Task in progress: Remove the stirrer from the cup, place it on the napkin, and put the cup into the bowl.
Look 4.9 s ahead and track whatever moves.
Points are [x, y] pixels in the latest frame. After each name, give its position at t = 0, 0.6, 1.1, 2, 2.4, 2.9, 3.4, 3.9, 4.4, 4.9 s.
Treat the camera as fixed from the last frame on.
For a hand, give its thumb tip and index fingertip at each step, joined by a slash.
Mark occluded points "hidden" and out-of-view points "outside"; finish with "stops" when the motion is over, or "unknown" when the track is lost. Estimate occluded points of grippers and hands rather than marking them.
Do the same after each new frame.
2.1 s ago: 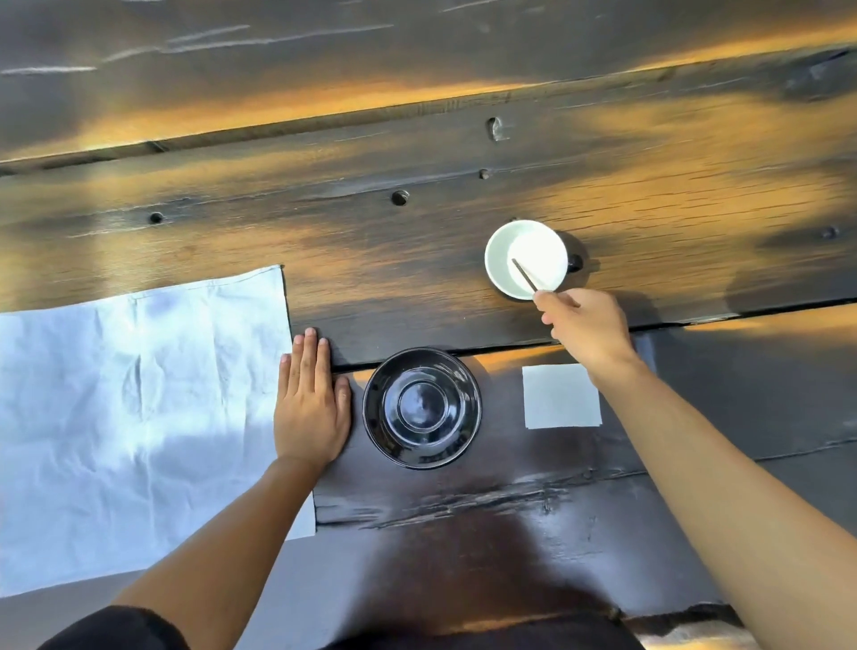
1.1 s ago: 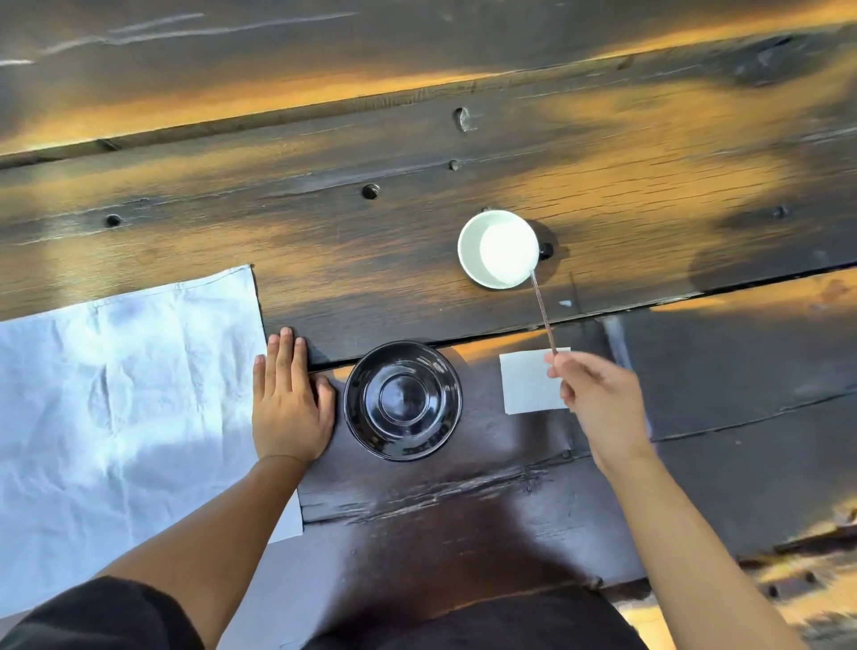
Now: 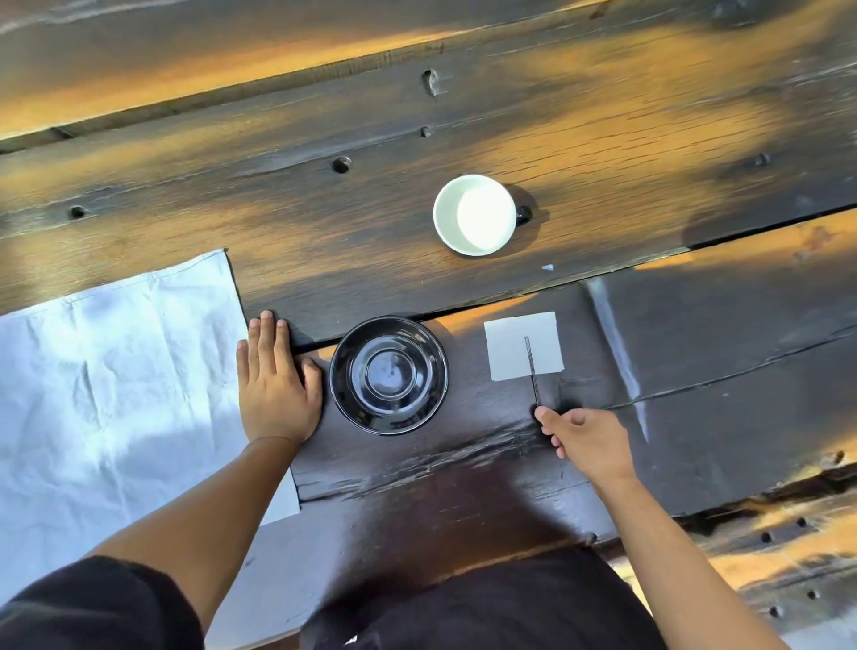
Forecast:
black cup with white interior: [475, 216] [475, 216] [476, 215] [441, 235] [403, 330] [385, 373] stops
right hand: [540, 406]/[544, 434] [558, 221]/[538, 218] [518, 204]/[511, 221] [486, 234]/[499, 267] [448, 318]/[467, 342] [429, 355]/[447, 382] [433, 355]/[445, 381] [434, 355]/[438, 380] [430, 353]/[434, 374] [464, 370]/[452, 355]

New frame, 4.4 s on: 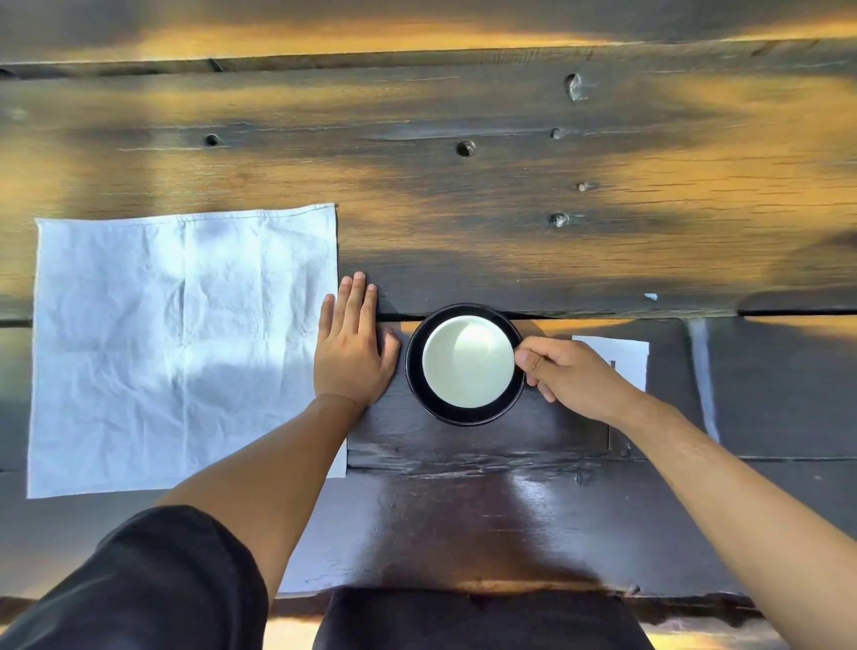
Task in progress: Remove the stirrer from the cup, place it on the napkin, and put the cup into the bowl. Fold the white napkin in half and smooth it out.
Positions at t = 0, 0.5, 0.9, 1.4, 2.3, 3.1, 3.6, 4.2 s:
left hand: [382, 328]/[363, 287] [382, 330]/[362, 289] [387, 424]/[375, 382] [360, 614]/[361, 574] [200, 536]/[211, 533] [77, 309]/[99, 310] [85, 274]/[83, 239] [93, 276]/[72, 231]
right hand: [519, 352]/[518, 374] [545, 378]/[533, 360] [502, 464]/[513, 418] [458, 590]/[447, 565] [317, 502]/[321, 523] [247, 316]/[248, 323] [85, 271]/[111, 239] [189, 264]/[213, 220]

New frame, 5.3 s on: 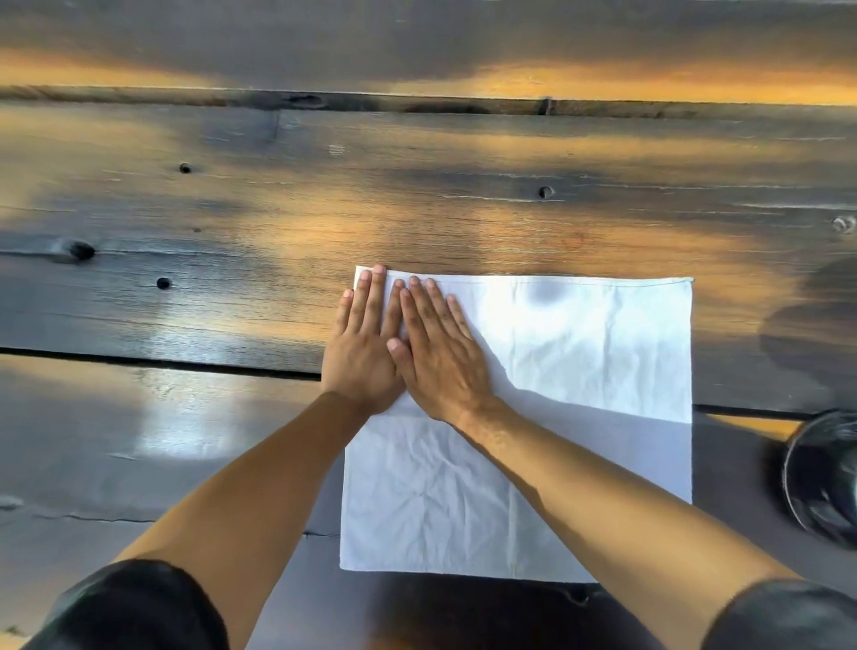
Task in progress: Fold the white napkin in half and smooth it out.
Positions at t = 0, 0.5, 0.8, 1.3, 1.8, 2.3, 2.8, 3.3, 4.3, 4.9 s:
left hand: [399, 333]/[390, 281] [407, 331]/[392, 281] [408, 333]/[391, 282] [409, 332]/[390, 282] [409, 334]/[391, 282] [409, 331]/[389, 282] [393, 416]/[387, 367] stops
right hand: [398, 336]/[413, 289] [513, 337]/[532, 287] [599, 335]/[627, 286] [440, 333]/[446, 292] [537, 337]/[556, 291] [622, 334]/[648, 291] [407, 413]/[413, 369] [463, 409]/[474, 368] [429, 406]/[435, 365] [587, 419]/[609, 374]

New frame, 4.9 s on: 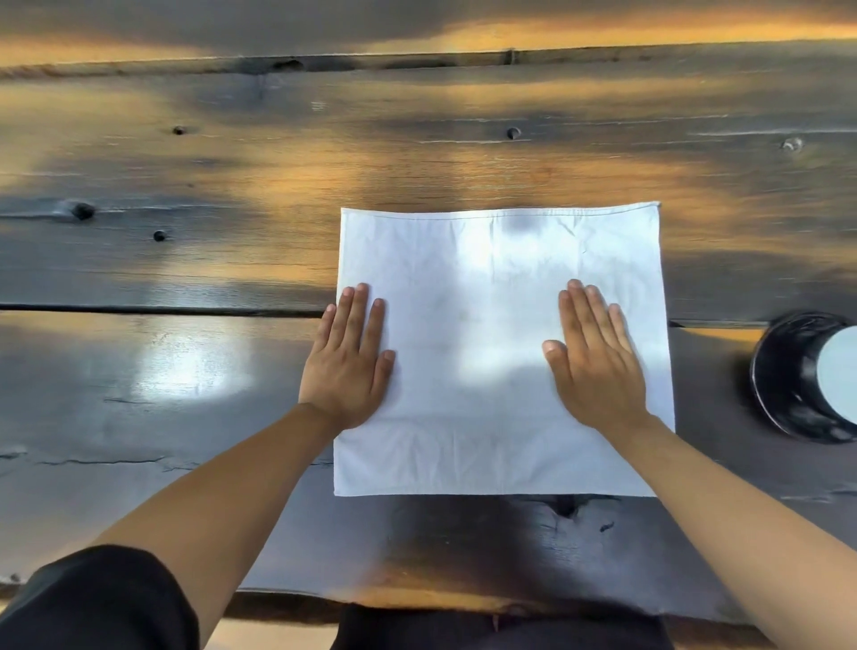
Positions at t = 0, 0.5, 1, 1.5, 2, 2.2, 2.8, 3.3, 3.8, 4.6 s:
left hand: [385, 349]/[372, 300] [386, 348]/[373, 300] [363, 425]/[346, 381] [367, 431]/[345, 384] [367, 432]/[347, 383] [368, 433]/[346, 383] [368, 432]/[347, 383] [367, 433]/[347, 383] [358, 354]/[341, 320] [335, 218]/[343, 219]
right hand: [564, 338]/[582, 293] [609, 333]/[630, 292] [389, 414]/[397, 366] [440, 418]/[454, 369] [601, 410]/[630, 362] [552, 406]/[576, 362] [444, 419]/[463, 368] [608, 409]/[638, 361] [650, 319]/[658, 288] [660, 210]/[649, 204]

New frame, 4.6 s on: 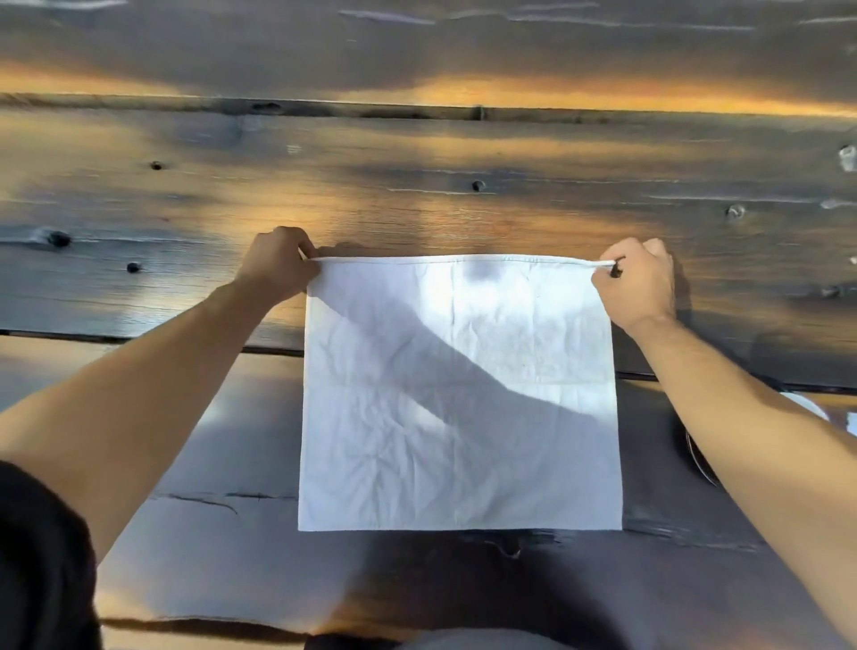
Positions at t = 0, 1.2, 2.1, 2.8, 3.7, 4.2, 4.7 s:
white cloth napkin: [459, 389] [464, 439] [460, 452] [457, 450] [465, 454] stops
left hand: [304, 263]/[312, 262] [298, 490]/[290, 476] [291, 513]/[295, 504] [305, 529]/[301, 516] [334, 448]/[315, 398] [342, 441]/[316, 391] [343, 442]/[315, 391]
right hand: [610, 269]/[601, 263] [642, 470]/[646, 457] [638, 507]/[633, 507] [625, 507]/[621, 504] [307, 442]/[327, 389] [353, 436]/[372, 384] [516, 414]/[538, 366]

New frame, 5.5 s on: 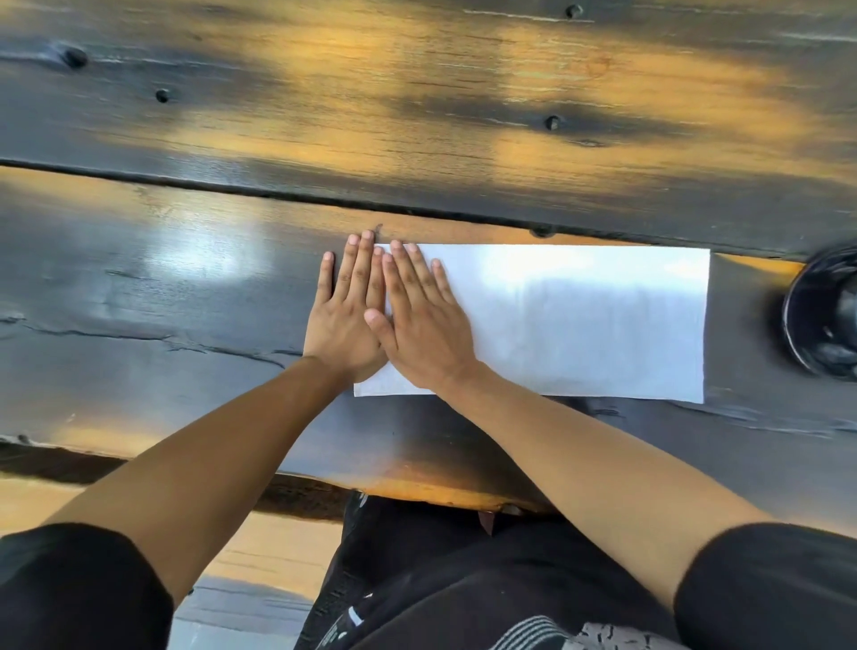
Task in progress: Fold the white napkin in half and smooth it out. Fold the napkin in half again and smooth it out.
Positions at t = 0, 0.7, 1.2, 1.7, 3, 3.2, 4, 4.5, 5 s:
white cloth napkin: [533, 322] [533, 322] [533, 322] [526, 326] [543, 359] [542, 362] [447, 336] [443, 328] [438, 325]
left hand: [393, 305]/[375, 249] [399, 307]/[371, 249] [402, 309]/[366, 244] [646, 392]/[626, 369] [555, 318]/[517, 364] [565, 342]/[537, 371] [362, 369]/[357, 376] [342, 337]/[337, 349] [331, 316]/[326, 334]
right hand: [373, 309]/[392, 256] [626, 294]/[664, 245] [688, 282]/[694, 243] [698, 285]/[693, 281] [728, 340]/[729, 322] [726, 310]/[722, 310] [447, 248]/[444, 248] [429, 226]/[433, 234] [437, 220]/[440, 230]

